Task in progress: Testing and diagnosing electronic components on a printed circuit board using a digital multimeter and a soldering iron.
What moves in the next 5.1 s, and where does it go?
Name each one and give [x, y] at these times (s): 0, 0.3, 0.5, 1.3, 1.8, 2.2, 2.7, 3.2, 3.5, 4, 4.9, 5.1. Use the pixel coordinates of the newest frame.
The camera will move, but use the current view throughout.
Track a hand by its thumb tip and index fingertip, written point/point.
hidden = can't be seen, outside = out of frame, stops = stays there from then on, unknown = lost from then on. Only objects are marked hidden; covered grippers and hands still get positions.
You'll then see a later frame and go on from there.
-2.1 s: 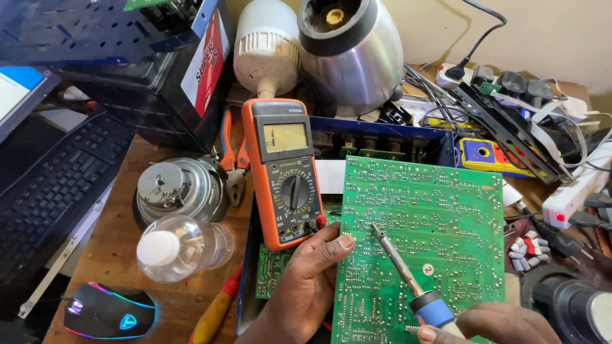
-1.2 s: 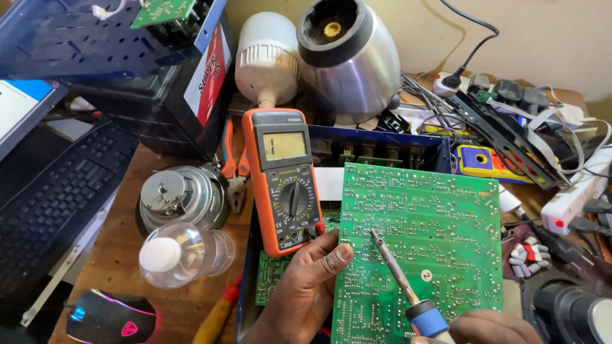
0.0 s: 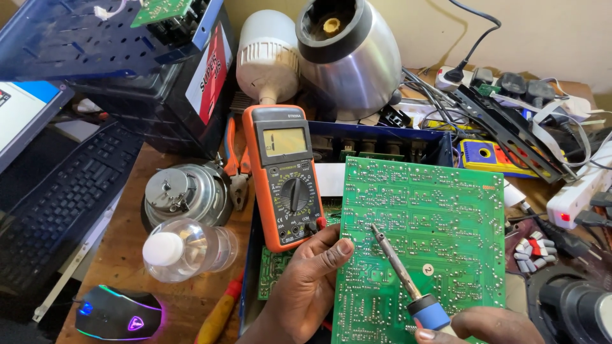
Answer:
large green mixer circuit board: [422, 256] [422, 255] [422, 256] [421, 257] [420, 257] [415, 258] [404, 254] [372, 183] [514, 220] [482, 278] [463, 257] [465, 263]
blue-handled soldering iron: [427, 308] [436, 308] [435, 308] [440, 311] [505, 302] outside outside [603, 326] outside outside stops
left hand: [347, 240]/[354, 228] [348, 241]/[360, 225] [347, 240]/[354, 228] [346, 241]/[359, 224] [346, 240]/[355, 225] [342, 237]/[335, 227] [347, 245]/[344, 220] [327, 261]/[322, 199] [438, 315]/[437, 244] [426, 329]/[467, 324] [420, 321]/[439, 311] [421, 315]/[438, 310]
right hand: [423, 332]/outside [452, 339]/[466, 340] [440, 338]/[475, 343] [443, 340]/outside [505, 343]/[490, 327] outside outside outside outside/[610, 321] outside/[540, 279] [558, 334]/[532, 276] [559, 330]/[538, 276]

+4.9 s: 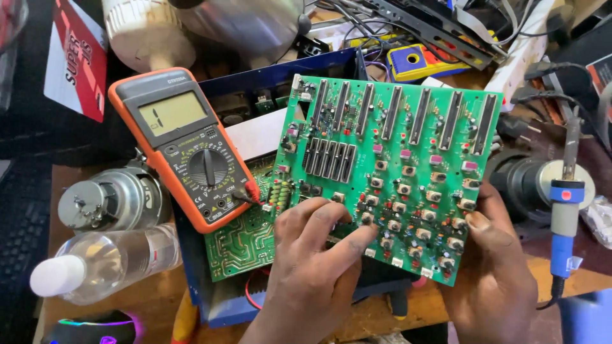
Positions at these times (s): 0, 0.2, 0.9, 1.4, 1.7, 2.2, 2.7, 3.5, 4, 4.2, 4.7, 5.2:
large green mixer circuit board: [384, 172] [387, 177] [389, 185] [395, 187] [396, 186] [401, 186] [395, 183] [384, 169] [366, 121] [353, 126] [347, 132] [345, 130]
left hand: [354, 248]/[369, 232] [351, 243]/[367, 232] [345, 245]/[360, 237] [345, 250]/[357, 242] [350, 250]/[354, 240] [353, 255]/[359, 244] [355, 250]/[363, 236] [355, 242]/[368, 227] [336, 192]/[363, 176] [318, 189]/[344, 179] [297, 184]/[322, 185] [287, 191]/[320, 186]
right hand: [480, 217]/[458, 168] [481, 213]/[464, 166] [475, 221]/[465, 168] [474, 235]/[473, 175] [473, 237]/[472, 176] [475, 243]/[479, 185] [474, 237]/[475, 182] [465, 211]/[459, 174] [459, 167]/[462, 127] [436, 188]/[438, 150] [476, 196]/[459, 184] [439, 220]/[423, 210]

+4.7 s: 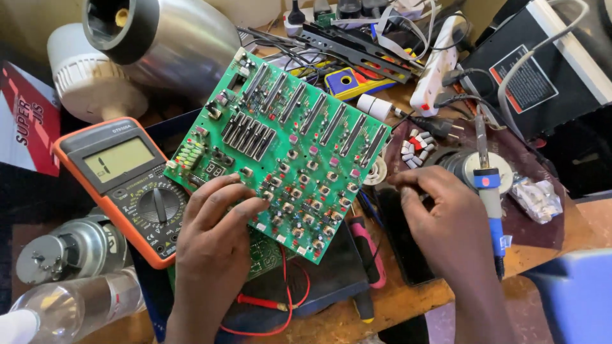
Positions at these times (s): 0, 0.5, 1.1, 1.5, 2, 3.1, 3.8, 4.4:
large green mixer circuit board: [279, 155] [278, 154] [278, 151] [271, 157] [267, 156] [254, 155] [260, 152] [267, 146]
red multimeter probe: [260, 302] [260, 302] [260, 302] hidden hidden [344, 228] [299, 225] [292, 238]
left hand: [240, 208]/[263, 206] [233, 216]/[261, 206] [230, 218]/[260, 207] [226, 218]/[252, 209] [226, 218]/[251, 207] [236, 241]/[239, 222] [240, 230]/[256, 210] [245, 228]/[261, 207]
right hand: [406, 195]/[391, 186] [381, 221]/[369, 215] [370, 231]/[363, 225] [264, 336]/[254, 299] [247, 336]/[238, 307] [354, 234]/[359, 208] [289, 220]/[291, 216] [282, 232]/[280, 225]

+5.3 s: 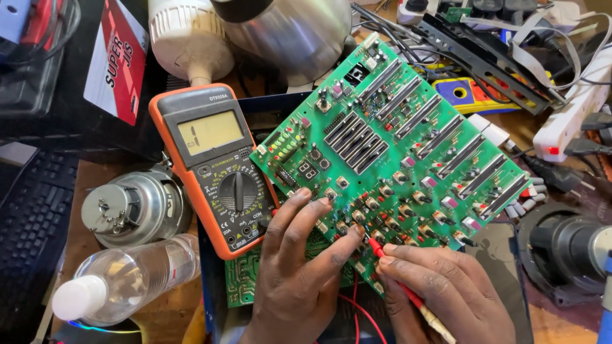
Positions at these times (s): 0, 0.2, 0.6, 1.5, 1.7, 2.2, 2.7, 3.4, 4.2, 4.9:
red multimeter probe: [406, 290] [407, 291] [406, 291] [406, 290] [406, 291] [408, 292] [410, 292] [408, 294] [410, 298] [389, 282]
right hand: [382, 267]/[383, 263] [387, 273]/[384, 264] [386, 272]/[384, 264] [384, 267]/[383, 264] [383, 267]/[382, 264] [385, 270]/[384, 266] [388, 271]/[384, 264] [385, 268]/[382, 269] [387, 276]/[387, 271] [388, 297]/[364, 268]

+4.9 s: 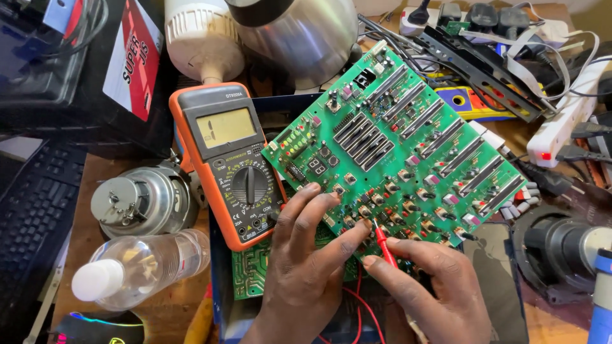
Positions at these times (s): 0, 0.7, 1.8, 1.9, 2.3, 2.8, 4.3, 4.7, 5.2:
large green mixer circuit board: [392, 161] [390, 161] [397, 189] [402, 189] stops
red multimeter probe: [394, 269] [410, 281] [506, 271] [505, 275] [502, 302] [486, 287] [490, 293] [494, 291] [497, 290]
left hand: [338, 245]/[365, 225] [329, 240]/[365, 224] [389, 268]/[398, 249] [392, 266]/[393, 244] [395, 265]/[400, 239] [388, 263]/[402, 240] [376, 277]/[412, 244] stops
right hand: [394, 283]/[370, 257] [387, 262]/[385, 259] [479, 269]/[486, 261] [482, 273]/[487, 262] [476, 276]/[476, 272] [459, 273]/[461, 268] [463, 281]/[465, 278] [466, 280]/[468, 279] [470, 280]/[470, 278]

